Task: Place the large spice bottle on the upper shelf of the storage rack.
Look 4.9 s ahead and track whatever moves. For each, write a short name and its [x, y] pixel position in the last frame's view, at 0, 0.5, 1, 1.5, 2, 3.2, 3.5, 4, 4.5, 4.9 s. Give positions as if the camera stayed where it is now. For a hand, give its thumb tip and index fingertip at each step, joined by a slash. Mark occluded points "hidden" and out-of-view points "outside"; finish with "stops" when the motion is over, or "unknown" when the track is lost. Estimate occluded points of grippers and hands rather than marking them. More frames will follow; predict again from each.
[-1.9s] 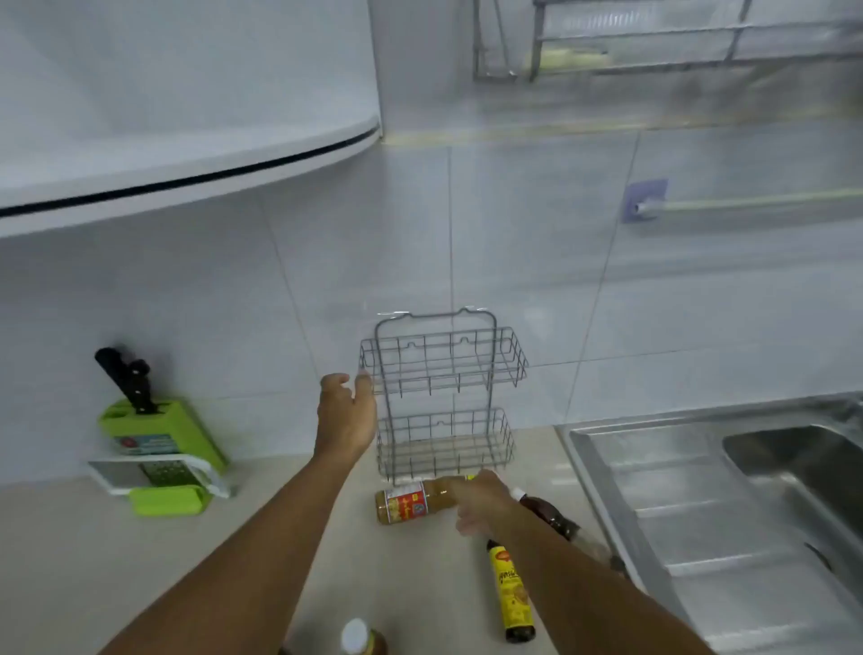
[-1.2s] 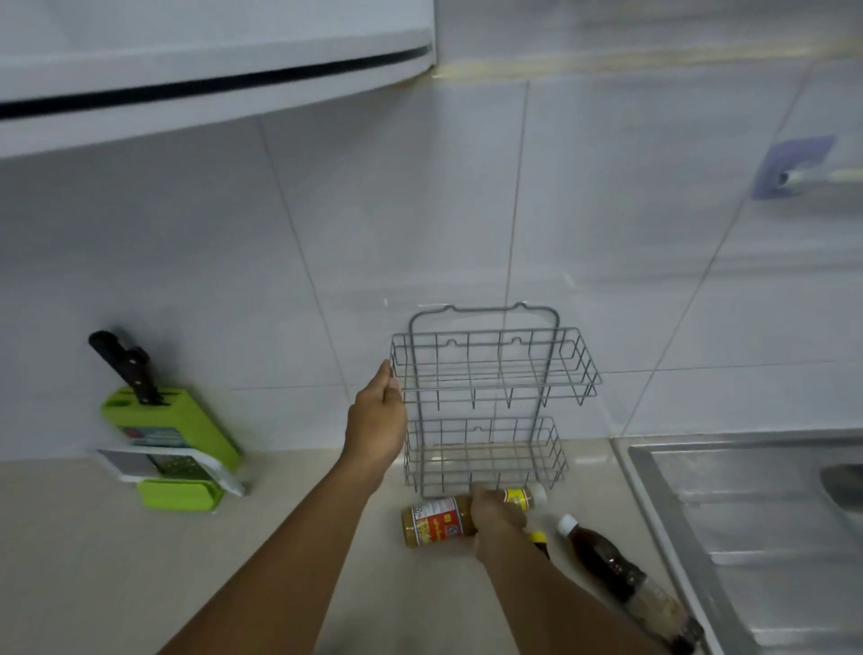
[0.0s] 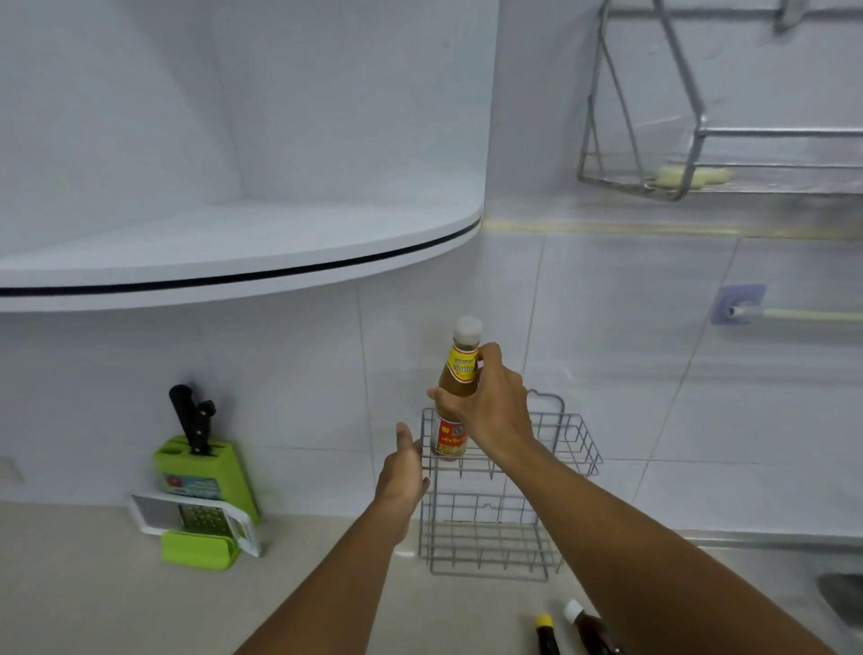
tall tan sauce bottle: [457, 392] [440, 404] stops
yellow-capped Maggi sauce bottle: [547, 640] [547, 640] [547, 640] outside outside [508, 407] [503, 426] [491, 431] [476, 417] [476, 417]
white-capped dark fish sauce bottle: [591, 633] [591, 633] [591, 633] outside outside [524, 417] [518, 418] [514, 419] [518, 421] [510, 412]
left hand: [402, 424]/[421, 441] [404, 432]/[430, 442] [515, 562]/[512, 561] outside [588, 640]/[576, 635] [513, 412]/[490, 382] [490, 393]/[486, 382] [490, 395]/[482, 373] [404, 483]/[411, 483] outside
right hand: [428, 390]/[468, 361] [407, 406]/[452, 375] [530, 457]/[516, 449] outside/[624, 638] outside/[634, 632] [519, 430]/[520, 398] [514, 434]/[513, 398] [512, 434]/[515, 391] [523, 450]/[529, 413] outside

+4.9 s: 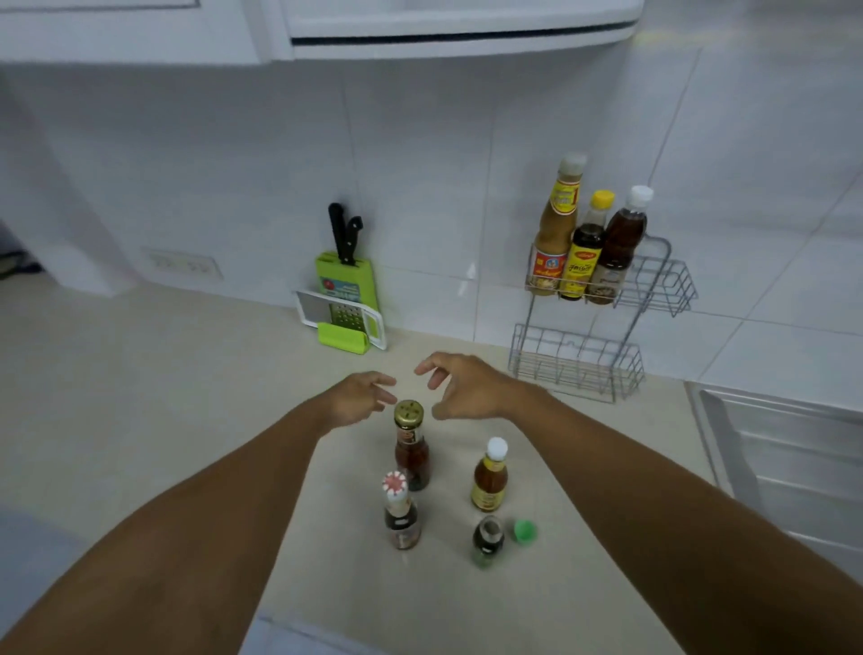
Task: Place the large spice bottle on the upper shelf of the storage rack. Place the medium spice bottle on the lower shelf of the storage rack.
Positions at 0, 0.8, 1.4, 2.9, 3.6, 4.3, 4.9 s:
gold-capped red sauce bottle: [411, 448] [408, 354] [490, 330] [564, 249] [555, 294] [533, 296] [530, 297]
left hand: [385, 402]/[397, 394] [427, 368]/[431, 357] [522, 347]/[537, 336] [580, 277]/[574, 255] [504, 360]/[499, 346] [520, 356]/[527, 359] [512, 362]/[526, 357]
right hand: [434, 417]/[419, 380] [400, 323]/[410, 310] [569, 202]/[518, 213] [587, 207]/[599, 242] [547, 329]/[560, 308] [520, 308]/[533, 305] [520, 320]/[531, 315]

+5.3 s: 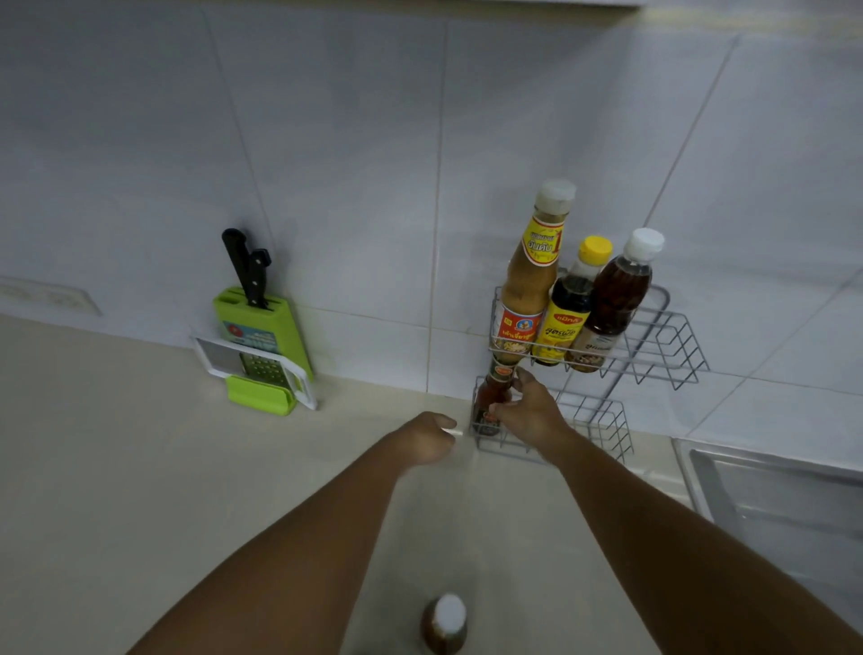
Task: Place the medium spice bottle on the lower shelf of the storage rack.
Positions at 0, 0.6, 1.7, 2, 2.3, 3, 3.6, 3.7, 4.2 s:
small white-capped chili sauce bottle: [445, 625] [445, 625] [533, 431] [516, 471] [567, 429] [571, 416] [529, 409] [527, 409] [528, 416]
left hand: [444, 448]/[449, 432] [388, 611]/[424, 564] [516, 463]/[531, 407] [553, 509]/[561, 461] [582, 480]/[565, 397] [492, 442]/[512, 436] [487, 436]/[501, 416] [485, 438]/[498, 414] [481, 443]/[486, 426]
right hand: [497, 410]/[509, 375] outside/[434, 578] [604, 371]/[590, 417] [600, 361]/[583, 385] [575, 388]/[566, 403] [561, 417]/[581, 401] [524, 403]/[536, 395] [521, 401]/[535, 396] [546, 428]/[552, 392]

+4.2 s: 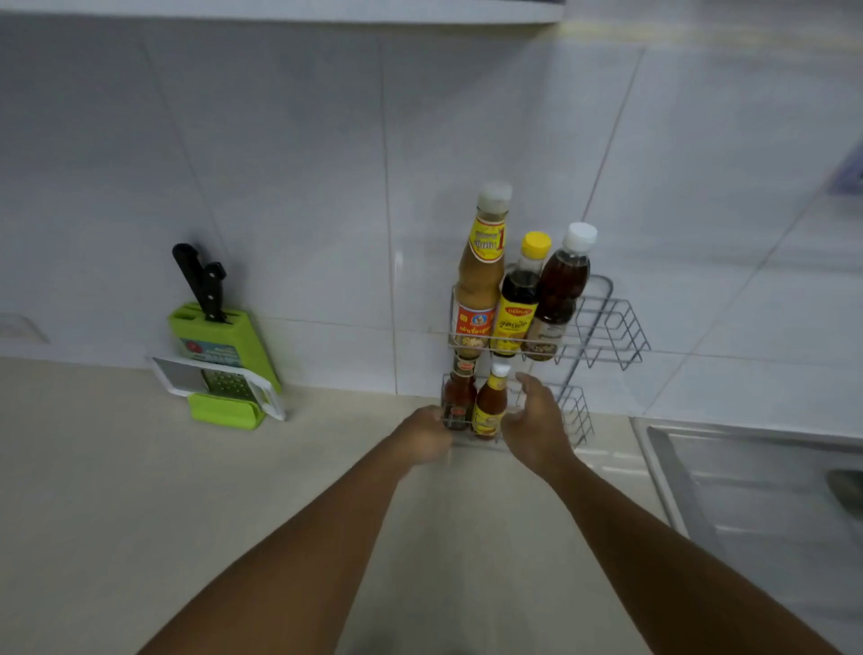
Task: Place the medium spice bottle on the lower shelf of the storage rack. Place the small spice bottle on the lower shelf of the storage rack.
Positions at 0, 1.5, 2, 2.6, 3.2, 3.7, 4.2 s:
green bottle cap: hidden outside outside hidden outside [444, 613] [515, 536]
left hand: [448, 442]/[452, 425] outside outside outside outside outside [506, 637]/[487, 626]
right hand: [509, 422]/[514, 386] outside outside outside outside [470, 561]/[387, 504] [484, 497]/[510, 485]

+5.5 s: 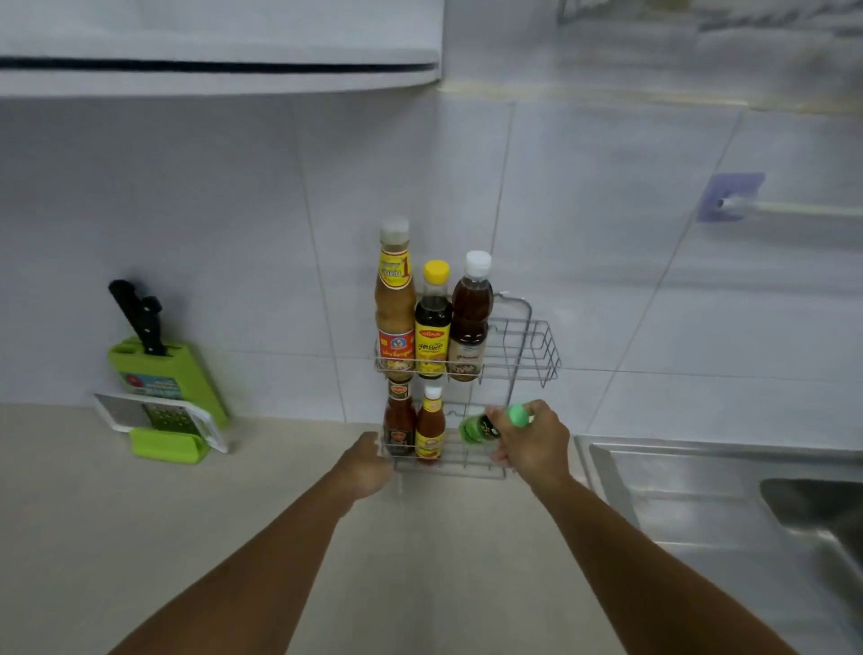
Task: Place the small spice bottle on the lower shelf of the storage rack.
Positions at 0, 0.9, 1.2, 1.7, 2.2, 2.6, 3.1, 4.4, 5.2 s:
small green-labeled dark bottle: [487, 427] [455, 442] stops
green bottle cap: [518, 415] [460, 415] stops
dark bottle with red-and-white cap: outside outside outside outside outside outside outside [501, 414] [489, 417]
left hand: [387, 466]/[374, 436] [402, 455]/[390, 434] [374, 474]/[377, 452] outside/[176, 633] outside outside outside/[407, 623] [402, 454]/[389, 428] [400, 464]/[394, 428]
right hand: [491, 407]/[510, 419] [440, 432]/[465, 407] [439, 441]/[443, 420] outside outside [274, 560]/[266, 568] [416, 467]/[412, 491] [495, 426]/[504, 414] [467, 427]/[487, 409]

